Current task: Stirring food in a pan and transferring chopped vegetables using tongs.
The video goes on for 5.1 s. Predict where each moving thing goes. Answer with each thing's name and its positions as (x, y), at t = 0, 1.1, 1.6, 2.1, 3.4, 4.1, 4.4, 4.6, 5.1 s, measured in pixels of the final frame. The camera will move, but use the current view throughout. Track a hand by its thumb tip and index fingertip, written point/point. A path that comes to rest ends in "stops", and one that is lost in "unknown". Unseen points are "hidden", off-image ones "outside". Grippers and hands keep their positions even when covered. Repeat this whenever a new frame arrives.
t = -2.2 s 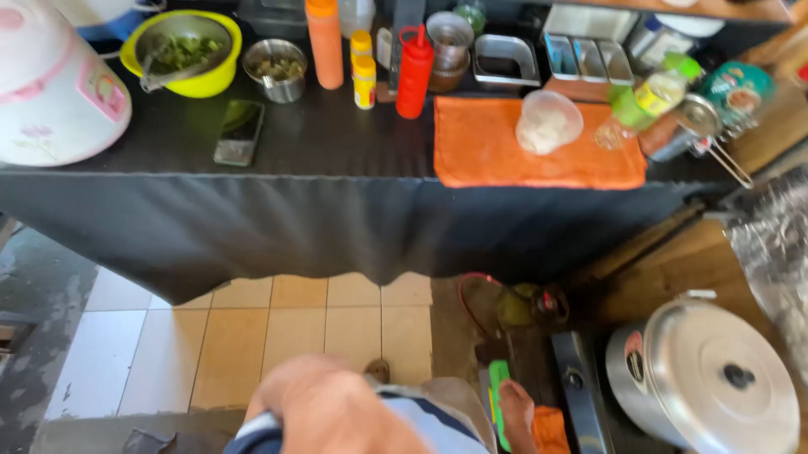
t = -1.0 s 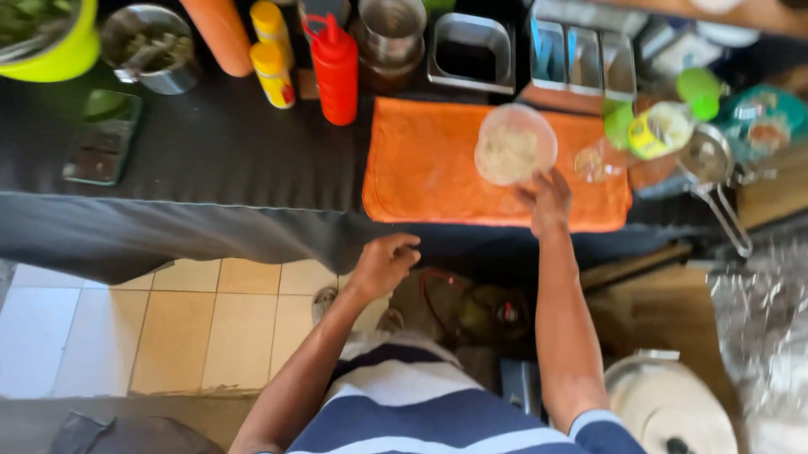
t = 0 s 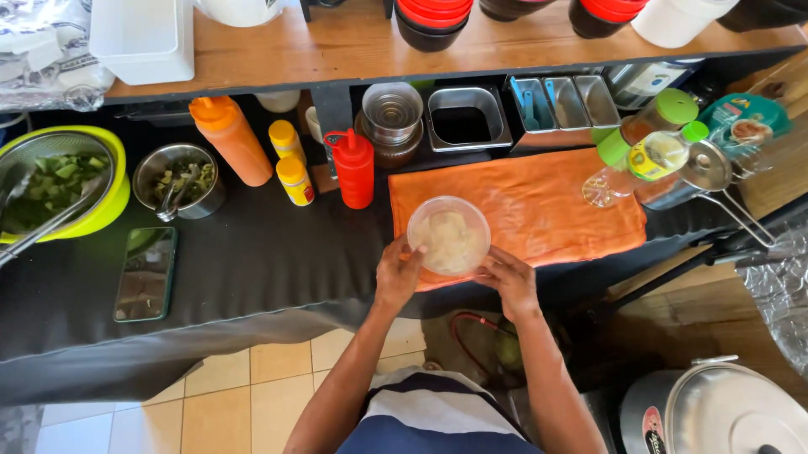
left hand: (423, 252)/(411, 235) (413, 283)/(408, 284) (402, 272)/(405, 270) (422, 229)/(410, 224) (425, 239)/(407, 236) (408, 231)/(406, 226) (412, 230)/(401, 227) (412, 228)/(405, 225) (409, 219)/(412, 215)
right hand: (490, 263)/(484, 247) (503, 270)/(510, 260) (512, 259)/(512, 253) (494, 244)/(491, 233) (433, 278)/(459, 225) (427, 275)/(458, 223) (472, 259)/(472, 225) (483, 239)/(473, 219) (479, 238)/(474, 221)

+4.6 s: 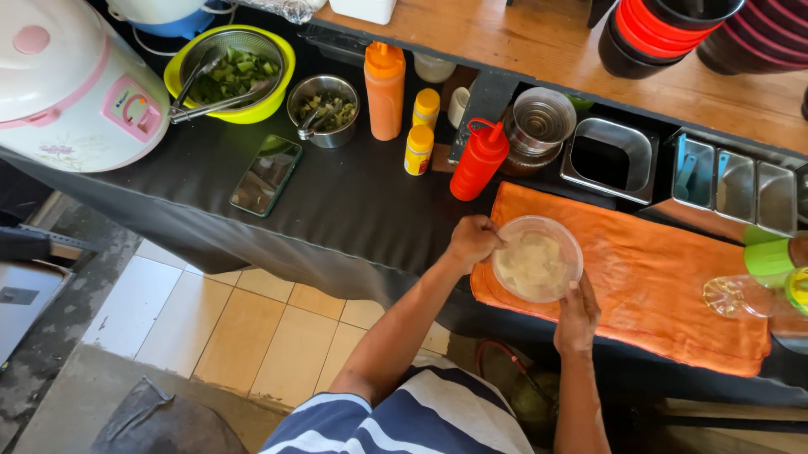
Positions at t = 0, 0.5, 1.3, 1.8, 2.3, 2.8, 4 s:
left hand: (506, 241)/(500, 236) (508, 232)/(512, 229) (540, 231)/(543, 218) (527, 232)/(526, 218) (517, 226)/(507, 212) (526, 235)/(520, 225) (523, 242)/(521, 226)
right hand: (577, 285)/(573, 261) (573, 283)/(573, 264) (568, 268)/(571, 251) (568, 266)/(572, 251) (576, 251)/(581, 254) (558, 247)/(580, 228) (553, 241)/(565, 217)

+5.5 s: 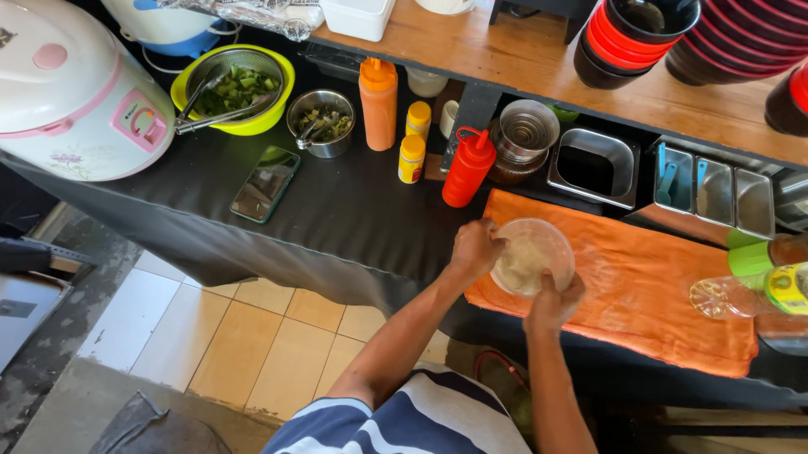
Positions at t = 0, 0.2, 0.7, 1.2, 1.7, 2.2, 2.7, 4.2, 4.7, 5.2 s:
round clear plastic lid: (532, 257) (532, 258) (535, 257) (537, 257) (539, 254) (538, 252) (531, 243) (547, 238) (589, 302) (471, 213)
left hand: (507, 249)/(493, 240) (509, 265)/(490, 253) (508, 252)/(493, 246) (507, 243)/(494, 241) (522, 270)/(509, 279) (509, 254)/(502, 259) (532, 287)/(528, 285) (524, 263)/(525, 278) (534, 297)/(546, 282) (449, 241)/(443, 224)
right hand: (549, 271)/(573, 267) (563, 261)/(587, 245) (552, 261)/(569, 254) (552, 261)/(573, 258) (555, 260)/(571, 256) (571, 242)/(575, 239) (564, 240)/(558, 239) (571, 267)/(563, 256) (587, 290)/(562, 272) (557, 267)/(562, 257)

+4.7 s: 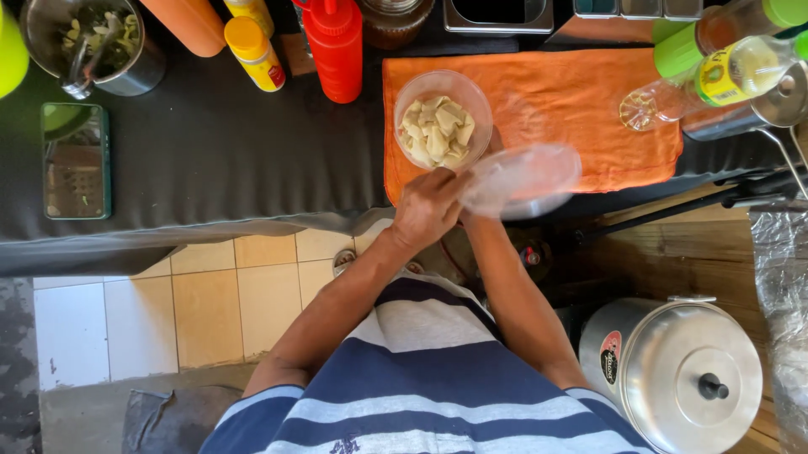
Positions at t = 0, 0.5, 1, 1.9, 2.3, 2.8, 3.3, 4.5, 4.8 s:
round clear plastic lid: (520, 180) (354, 119) (372, 165) (448, 120) (444, 122) stops
left hand: (460, 193)/(469, 173) (342, 166)/(327, 146) (342, 185)/(332, 162) (447, 115)/(447, 62) (475, 124)/(468, 78) (429, 100)/(427, 68) (413, 145)/(392, 122) (416, 149)/(390, 116) (409, 139)/(392, 105)
right hand: (517, 152)/(487, 138) (479, 143)/(482, 125) (501, 139)/(487, 133) (489, 126)/(483, 123) (490, 131)/(489, 123) (449, 155)/(492, 110) (489, 109)/(488, 95) (432, 170)/(492, 120) (436, 169)/(479, 112)

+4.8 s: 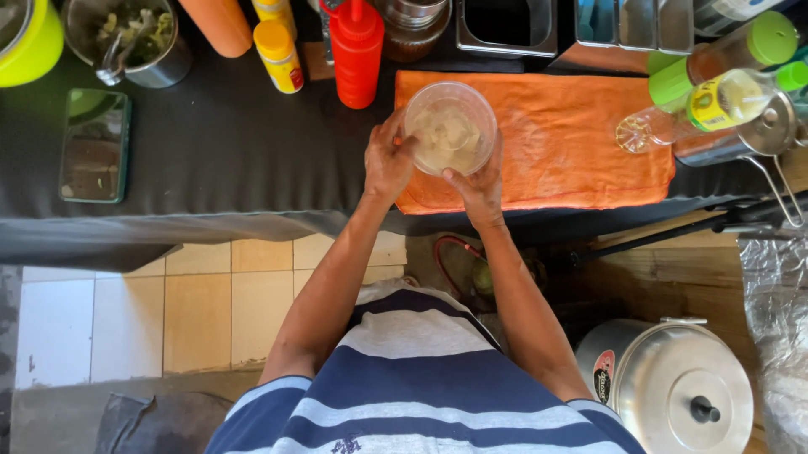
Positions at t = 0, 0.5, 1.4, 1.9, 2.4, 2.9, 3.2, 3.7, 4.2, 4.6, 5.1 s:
clear plastic tub of pale food slices: (449, 131) (500, 132) (588, 121) stops
round clear plastic lid: (451, 129) (504, 128) (593, 118) stops
left hand: (419, 144)/(404, 111) (440, 147)/(445, 143) (425, 187)/(420, 162) (316, 196)/(306, 171) (209, 168)/(193, 144) (198, 156)/(178, 137) (193, 157)/(173, 138) stops
right hand: (443, 172)/(487, 122) (516, 159)/(511, 144) (464, 163)/(479, 141) (446, 166)/(478, 130) (439, 159)/(472, 123) (427, 153)/(460, 125) (424, 152)/(457, 127) (433, 145)/(463, 121) stops

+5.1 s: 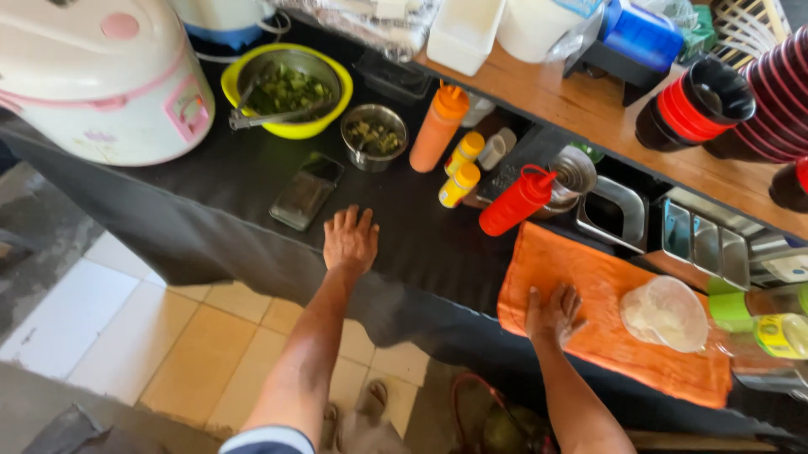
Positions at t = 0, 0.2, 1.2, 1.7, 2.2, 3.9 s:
small metal tongs: (362, 144) (362, 144) (360, 142) (362, 137) (355, 128) (357, 130)
left hand: (375, 227)/(368, 208) (376, 227)/(368, 208) (342, 144)/(338, 136) (351, 136)/(341, 132) (343, 126)/(333, 118) (342, 130)/(340, 129)

